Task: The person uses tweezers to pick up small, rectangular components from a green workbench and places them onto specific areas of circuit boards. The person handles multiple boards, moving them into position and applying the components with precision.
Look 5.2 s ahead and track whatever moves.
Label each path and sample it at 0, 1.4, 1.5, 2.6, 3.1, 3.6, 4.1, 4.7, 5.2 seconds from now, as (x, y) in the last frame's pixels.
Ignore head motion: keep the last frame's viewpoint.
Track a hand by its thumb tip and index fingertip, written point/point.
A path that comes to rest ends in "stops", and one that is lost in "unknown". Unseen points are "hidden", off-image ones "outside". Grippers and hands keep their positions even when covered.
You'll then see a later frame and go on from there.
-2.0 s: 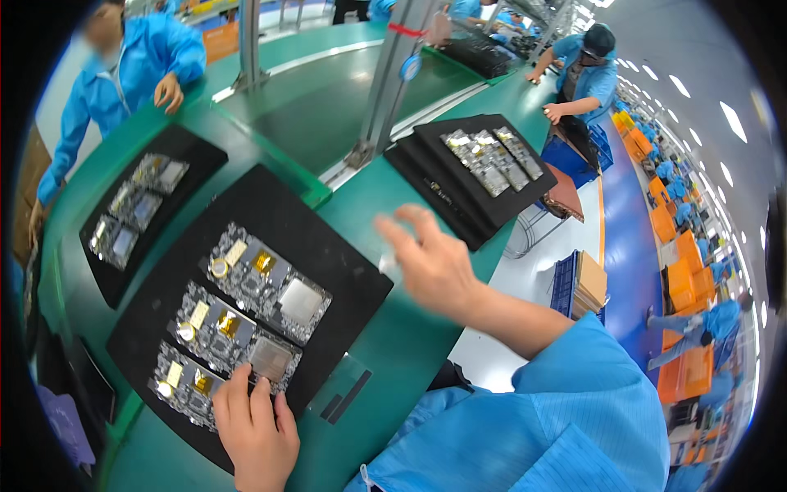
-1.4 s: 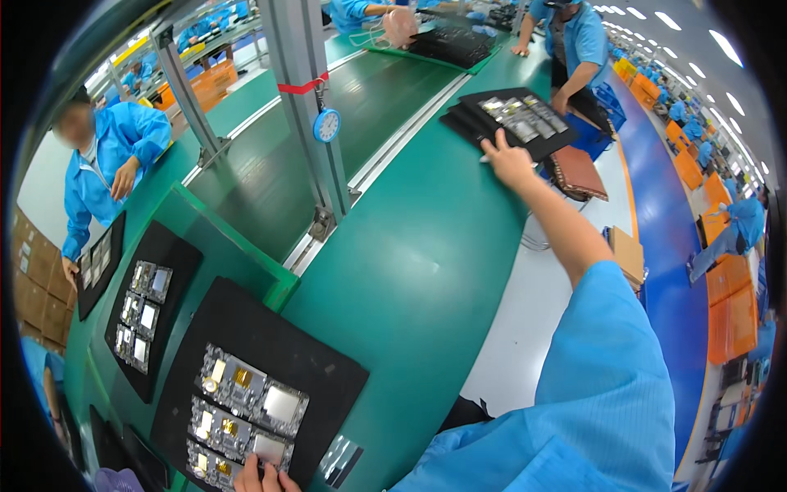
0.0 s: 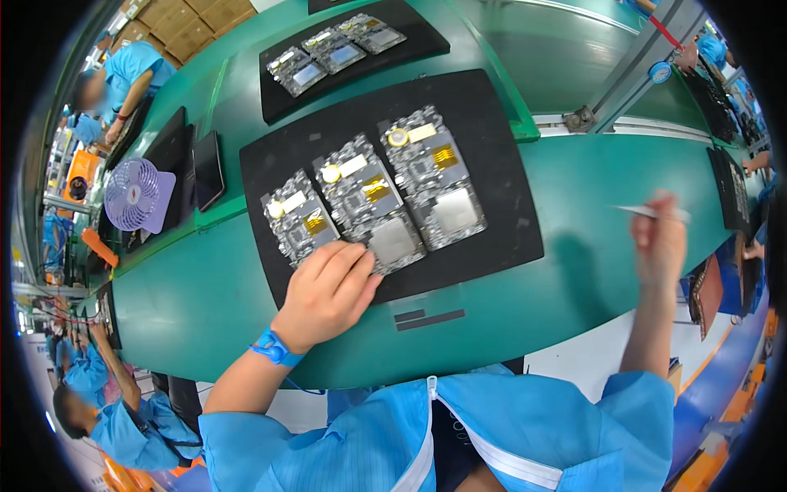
metal tweezers: (652, 213) (480, 298) (479, 298) (363, 225) (352, 235) (354, 235) (362, 256) (358, 283) (356, 275)
small black rectangular pad: hidden (421, 312) (421, 312) (316, 265) (310, 266) stops
left hand: (370, 279)/(372, 257) (398, 352)/(406, 326) (399, 353)/(408, 328) (327, 302)/(322, 286) (333, 300)/(326, 285) (332, 300)/(326, 286) (330, 302)/(324, 287) stops
right hand: (669, 197)/(650, 199) (461, 294)/(481, 289) (460, 294)/(479, 289) (347, 219)/(373, 208) (337, 230)/(359, 219) (336, 231)/(358, 222) (345, 250)/(363, 244) (337, 279)/(346, 284) (335, 272)/(358, 282)

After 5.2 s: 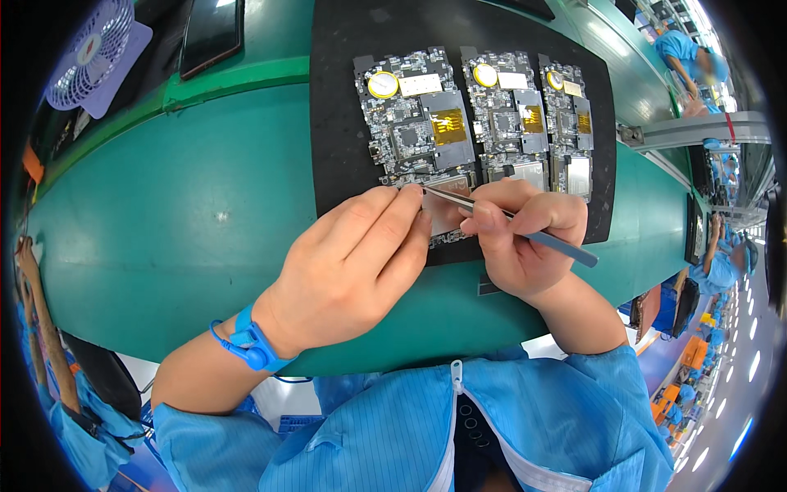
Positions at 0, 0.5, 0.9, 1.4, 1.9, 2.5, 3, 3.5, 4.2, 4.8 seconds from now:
metal tweezers: (510, 221) (645, 183) (652, 250) (617, 259) (556, 272) (551, 274) (616, 203) (605, 135) (598, 119) (599, 122)
black tray with three circuit boards: (475, 133) (475, 133) (549, 214) (645, 226) stops
small black rectangular pad: hidden hidden hidden hidden (480, 272) (485, 278) (565, 201) (554, 143) (547, 121) (547, 120)
left hand: (400, 245)/(417, 223) (315, 219)/(306, 188) (491, 325)/(466, 270) (593, 310)/(606, 282) (467, 325)/(485, 287) (462, 327)/(481, 293) (494, 308)/(515, 275) (528, 189)/(544, 156) (526, 188)/(556, 151) (529, 186)/(557, 151)
right hand: (474, 211)/(503, 231) (630, 184)/(620, 174) (634, 250)/(634, 233) (679, 250)/(681, 250) (570, 253)/(557, 265) (542, 262)/(550, 266) (629, 187)/(621, 193) (608, 117)/(611, 121) (600, 100)/(603, 113) (601, 105)/(606, 115)

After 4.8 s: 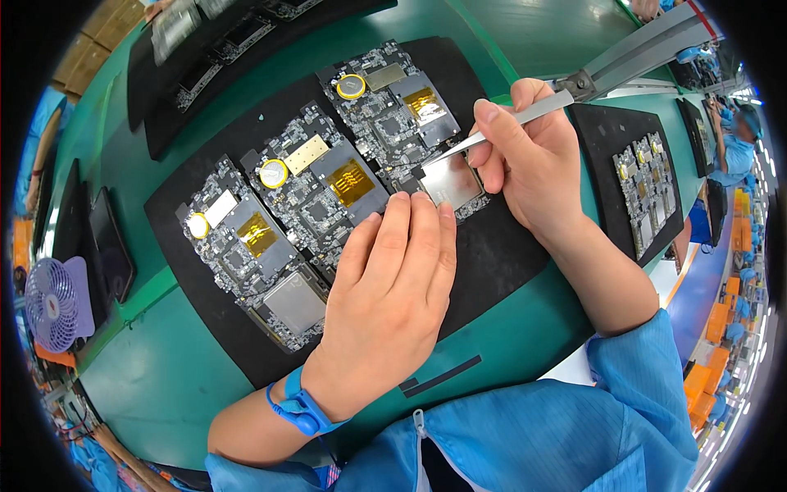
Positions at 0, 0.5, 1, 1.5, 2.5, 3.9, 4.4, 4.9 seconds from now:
metal tweezers: (498, 128) (500, 129) (500, 129) (512, 176) (563, 229) (491, 361) (432, 186) (432, 197)
small black rectangular pad: hidden hidden hidden hidden hidden (418, 380) (357, 248) (353, 251)
left hand: (426, 272)/(443, 214) (428, 273)/(438, 213) (428, 272)/(443, 214) (427, 272)/(448, 208) (422, 379)/(436, 351) (406, 407)/(406, 395) (355, 309)/(356, 281) (357, 308)/(357, 282)
right hand: (486, 104)/(509, 105) (485, 107)/(510, 105) (484, 107)/(510, 106) (464, 156)/(505, 149) (565, 219)/(586, 204) (482, 353)/(516, 333) (402, 168)/(438, 150) (401, 181)/(442, 165)

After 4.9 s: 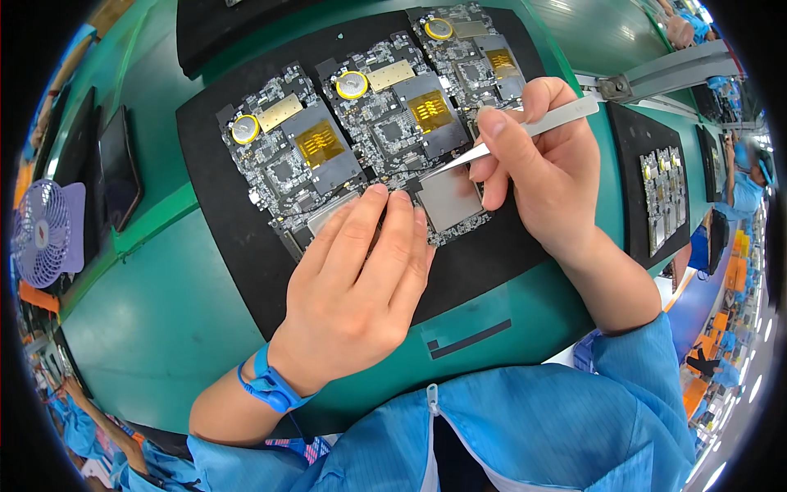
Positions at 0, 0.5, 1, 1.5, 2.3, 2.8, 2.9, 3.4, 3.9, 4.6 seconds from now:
metal tweezers: (510, 139) (511, 142) (523, 155) (512, 192) (510, 330) (504, 328) (504, 326) (521, 312) (407, 153) (403, 163)
small black rectangular pad: (433, 344) (433, 344) (433, 344) (433, 344) (433, 344) (433, 346) (433, 347) (439, 342) (310, 220) (309, 222)
left hand: (401, 250)/(412, 218) (406, 248)/(410, 221) (411, 260)/(424, 218) (412, 257)/(415, 220) (413, 375)/(424, 360) (413, 379)/(423, 361) (411, 379)/(422, 361) (411, 381)/(423, 366) (334, 276)/(334, 254) (342, 275)/(339, 252)
right hand: (487, 116)/(519, 114) (485, 125)/(519, 120) (503, 132)/(543, 129) (467, 178)/(516, 172) (490, 330)/(520, 319) (487, 326)/(514, 314) (487, 324)/(515, 313) (521, 296)/(547, 283) (374, 136)/(415, 121) (373, 150)/(413, 131)

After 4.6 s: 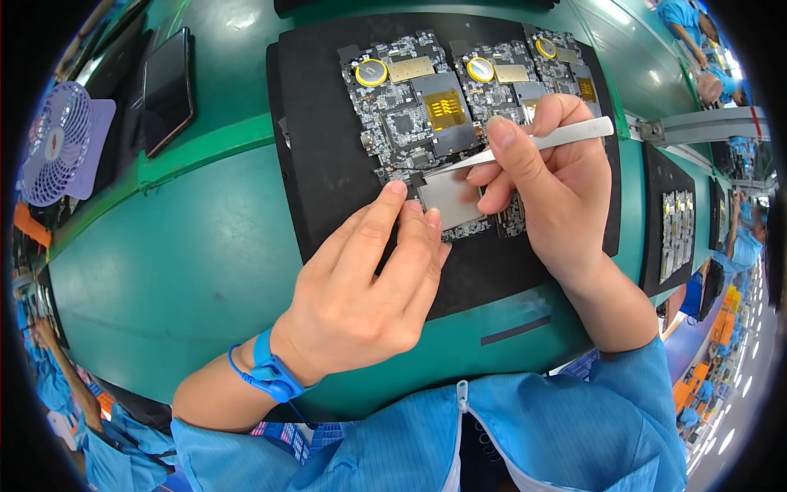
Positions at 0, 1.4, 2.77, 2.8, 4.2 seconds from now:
metal tweezers: (519, 148) (510, 202) (647, 177) (652, 173) hidden
left hand: (415, 246)/(430, 218) (413, 250)/(431, 219) (334, 250)/(300, 221) (335, 253)/(302, 224) (313, 210)/(248, 167)
right hand: (501, 128)/(528, 124) (462, 191)/(507, 191) (625, 170)/(613, 171) (638, 169)/(623, 170) (639, 244)/(640, 227)

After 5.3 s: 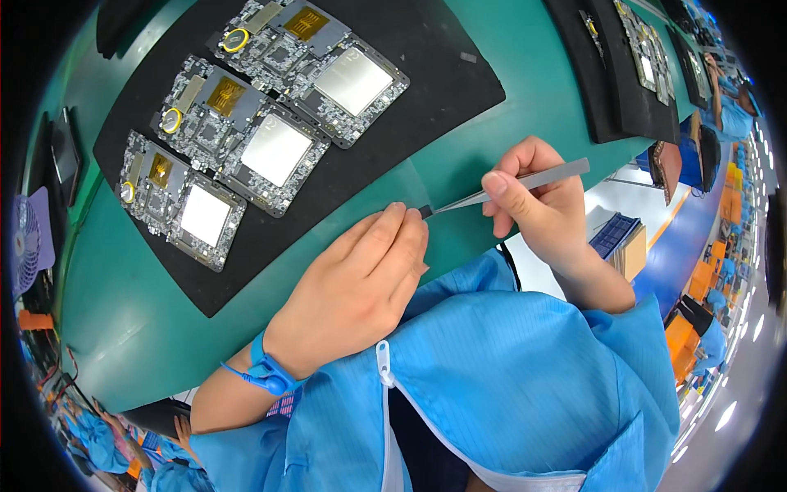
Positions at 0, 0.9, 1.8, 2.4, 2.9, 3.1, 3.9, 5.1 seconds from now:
metal tweezers: (512, 187) (508, 187) (411, 10) (388, 22) (387, 22) (396, 27) (409, 72) (502, 193)
small black rectangular pad: (425, 212) (425, 213) (332, 85) (319, 95) (316, 94) (314, 94) stops
left hand: (407, 268)/(420, 230) (409, 270)/(419, 231) (345, 176)/(340, 133) (345, 171)/(335, 149) (335, 168)/(331, 147) (335, 167)/(329, 143) (344, 176)/(338, 141) (383, 276)/(396, 237)
right hand: (490, 177)/(501, 181) (482, 184)/(498, 185) outside (359, 7)/(391, 7) (356, 12)/(390, 8) (362, 27)/(399, 10) (360, 74)/(399, 45) (480, 184)/(510, 176)

